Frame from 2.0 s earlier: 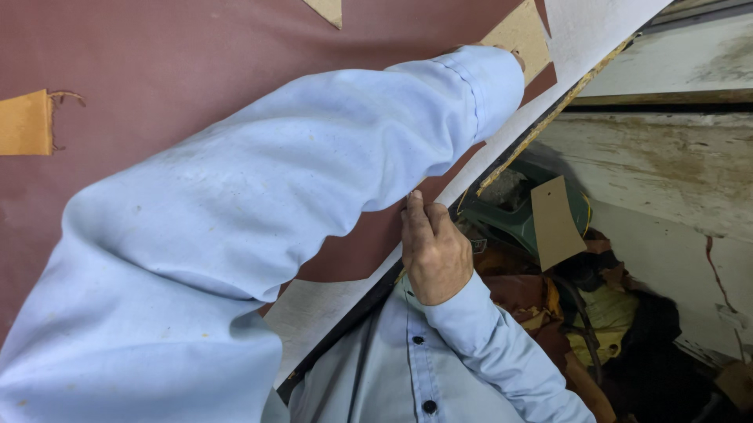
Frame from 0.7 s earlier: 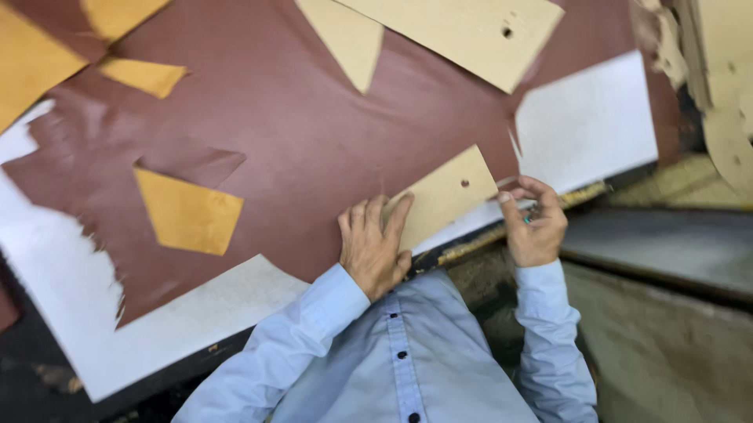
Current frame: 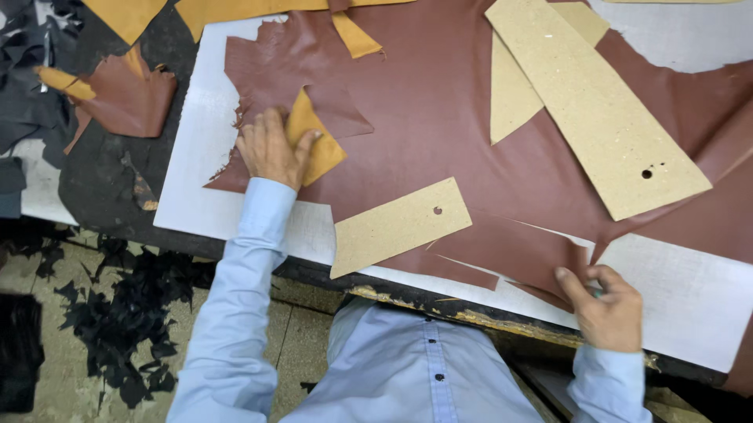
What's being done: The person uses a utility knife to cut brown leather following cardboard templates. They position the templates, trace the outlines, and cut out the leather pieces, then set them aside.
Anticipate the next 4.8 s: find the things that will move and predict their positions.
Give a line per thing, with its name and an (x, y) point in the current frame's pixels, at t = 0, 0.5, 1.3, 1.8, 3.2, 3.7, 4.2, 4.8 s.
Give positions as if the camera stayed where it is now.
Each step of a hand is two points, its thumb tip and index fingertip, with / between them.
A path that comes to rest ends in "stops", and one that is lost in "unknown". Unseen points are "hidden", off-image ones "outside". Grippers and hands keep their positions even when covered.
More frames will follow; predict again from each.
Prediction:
short cardboard template with hole: (398, 226) (398, 226) (398, 226) (398, 226) (398, 226) (398, 226) (398, 226) (425, 233)
folded cut leather panel: (318, 132) (350, 151) (365, 166) (302, 148) hidden outside outside hidden
cut leather panel with tan back: (518, 253) (516, 235) (597, 202) (358, 170) hidden outside outside hidden
teal utility knife: (595, 290) hidden hidden (413, 239) (414, 229) (408, 245) (424, 235) (414, 337)
left hand: (319, 134)/(280, 112) (332, 141)/(329, 127) (353, 189)/(315, 154) (255, 141)/(276, 143) outside unknown
right hand: (571, 276)/(581, 280) (535, 256)/(574, 262) (588, 212)/(595, 217) (325, 226)/(353, 176) (398, 217)/(428, 188) (396, 233)/(424, 206) (381, 195)/(406, 169) (440, 291)/(462, 275)

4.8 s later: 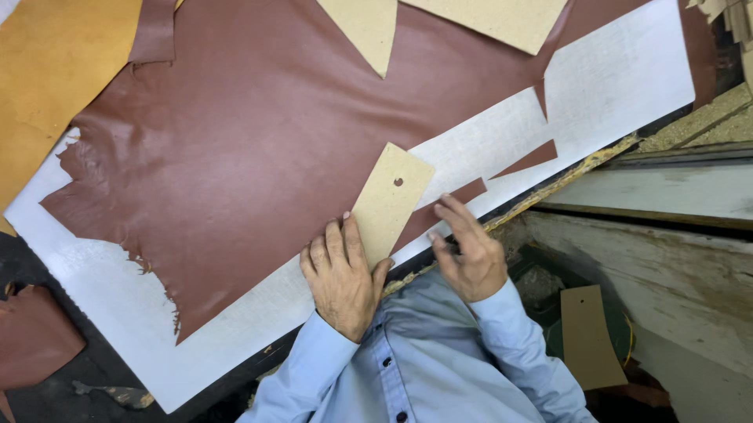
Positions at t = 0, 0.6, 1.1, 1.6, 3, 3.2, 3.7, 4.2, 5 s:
short cardboard template with hole: (386, 206) (481, 292) (565, 359) hidden hidden hidden hidden hidden hidden
teal utility knife: (448, 283) (497, 347) (530, 396) hidden hidden hidden (559, 91) (599, 63) (649, 28)
large brown leather hide: (300, 123) (300, 123) hidden hidden (301, 108) (298, 134) (312, 138) (297, 122) (335, 110)
wide tapered cardboard template: (500, 16) (500, 16) (500, 16) (500, 16) (500, 16) (500, 16) outside outside outside
left hand: (389, 260)/(344, 213) (451, 316)/(444, 295) unknown
right hand: (436, 233)/(442, 206) (485, 312)/(483, 291) (569, 354)/(563, 351) (542, 300)/(549, 291) (424, 200)/(435, 198) (425, 239)/(435, 236) (473, 81)/(490, 37) outside outside

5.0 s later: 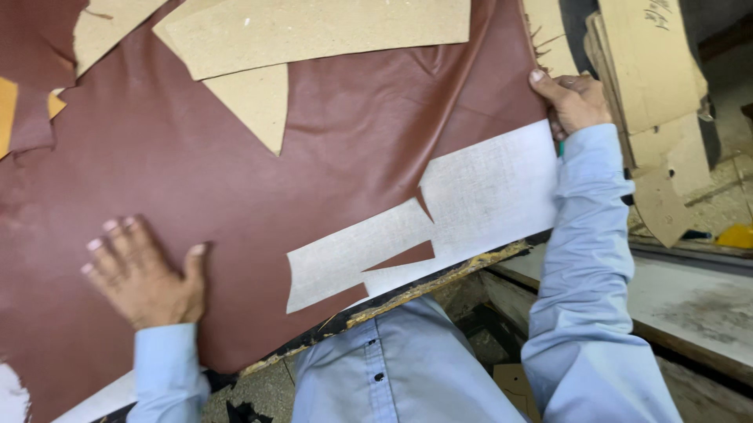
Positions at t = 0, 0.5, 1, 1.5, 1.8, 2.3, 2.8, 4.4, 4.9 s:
teal utility knife: (560, 146) hidden hidden hidden hidden (590, 186) hidden outside hidden
large brown leather hide: (235, 188) (227, 216) (179, 241) (211, 230) (226, 233) (276, 233) (243, 244) (172, 226) (172, 226)
long taped cardboard strip: (112, 24) hidden hidden hidden hidden hidden hidden (76, 3) (387, 70)
long tan-backed leather offcut: (7, 115) (7, 115) (7, 115) (7, 115) (7, 115) (7, 115) (7, 115) outside outside
left hand: (198, 247)/(120, 222) (5, 311)/outside outside unknown
right hand: (532, 72)/(538, 89) (530, 60)/(540, 60) (596, 86)/(609, 77) (573, 149)/(582, 148) (570, 149)/(576, 148) (581, 157)/(589, 156) (459, 228)/(470, 205) outside unknown

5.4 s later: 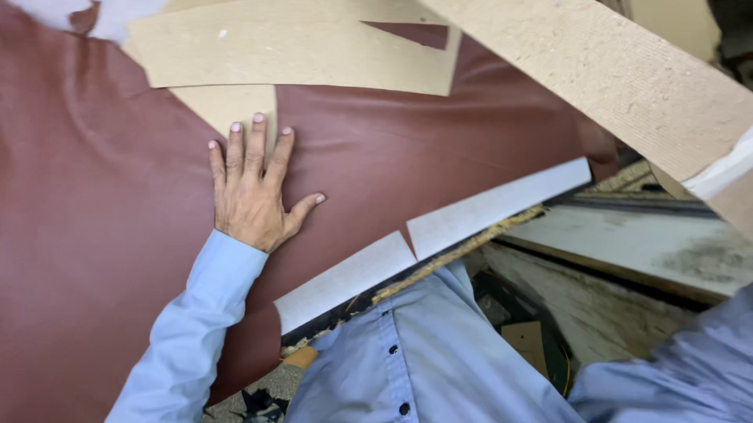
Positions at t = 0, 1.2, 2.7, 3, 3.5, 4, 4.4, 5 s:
teal utility knife: hidden (532, 219) (492, 292) (478, 241) (442, 184) (427, 192) (424, 203) (402, 219)
large brown leather hide: (188, 200) (188, 200) hidden (190, 213) (201, 200) (218, 190) stops
long taped cardboard strip: (612, 71) (388, 192) (373, 203) (373, 203) (361, 204) (365, 207) (366, 212) (322, 224)
left hand: (300, 184)/(268, 129) (199, 271)/(179, 255) unknown
right hand: (719, 170)/(724, 172) (541, 140)/(549, 150) (472, 281)/(464, 287) (463, 230)/(457, 225) (435, 179)/(426, 164) (417, 196)/(404, 170) (411, 205)/(395, 182) (408, 204)/(389, 185)

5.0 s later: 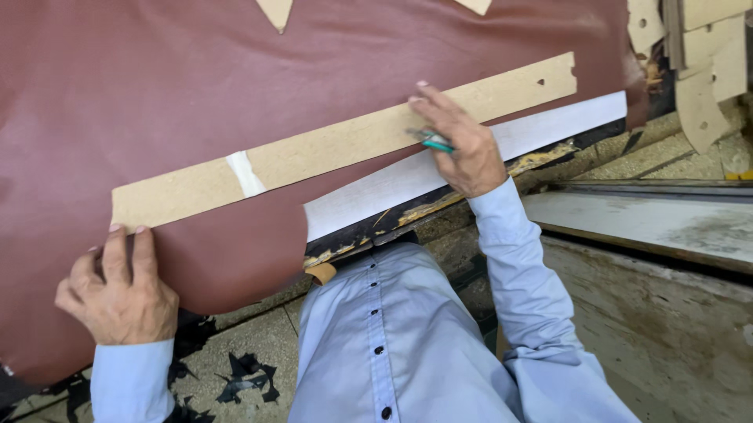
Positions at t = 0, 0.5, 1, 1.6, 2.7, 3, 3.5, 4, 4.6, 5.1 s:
teal utility knife: (434, 142) (566, 90) (583, 126) (468, 302) (538, 127) (538, 128) (547, 118) (546, 111) (530, 262) (571, 145)
long taped cardboard strip: (353, 140) (348, 143) (372, 128) (341, 134) (349, 142) (348, 139) (357, 137) (353, 138) (339, 147) (345, 145)
left hand: (136, 263)/(139, 238) (269, 178)/(191, 175) (282, 158)/(214, 165) (262, 167)/(177, 173) (234, 185)/(149, 195) (245, 183)/(173, 194) (257, 178)/(189, 190) (266, 174)/(191, 184) (266, 184)/(172, 187) (252, 190)/(159, 194)
right hand: (441, 128)/(426, 102) (529, 96)/(571, 86) (560, 97)/(576, 95) (443, 287)/(434, 287) (542, 119)/(553, 97) (537, 119)/(545, 99) (532, 114)/(558, 91) (521, 117)/(547, 93) (482, 299)/(491, 275) (553, 133)/(582, 112)

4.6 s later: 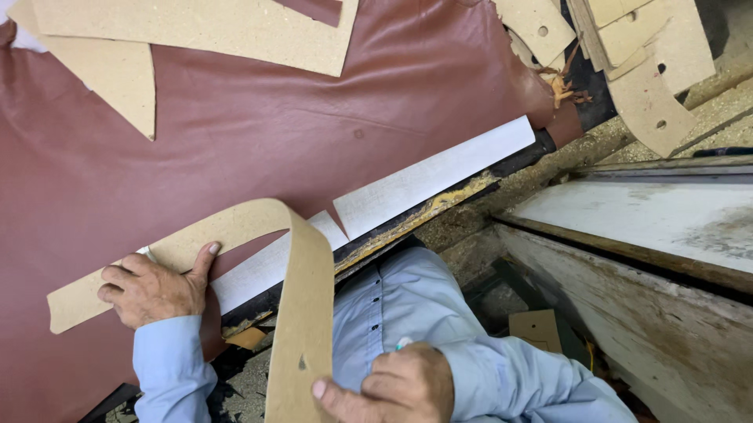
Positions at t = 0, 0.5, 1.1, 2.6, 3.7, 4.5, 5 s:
teal utility knife: (404, 344) (466, 192) (365, 154) (421, 104) (403, 123) (486, 124) (491, 128)
long taped cardboard strip: (259, 215) (261, 213) (266, 212) (351, 211) (274, 205) stops
left hand: (215, 252)/(128, 272) (204, 258)/(116, 281) (209, 253)/(122, 275) outside (163, 287)/(124, 291) (178, 283)/(120, 299) (171, 285)/(109, 306)
right hand: (349, 392)/(342, 374) (446, 180)/(470, 156) (364, 165)/(385, 143) (388, 143)/(437, 121) (366, 156)/(411, 136) (465, 129)/(493, 112) (462, 128)/(488, 115)

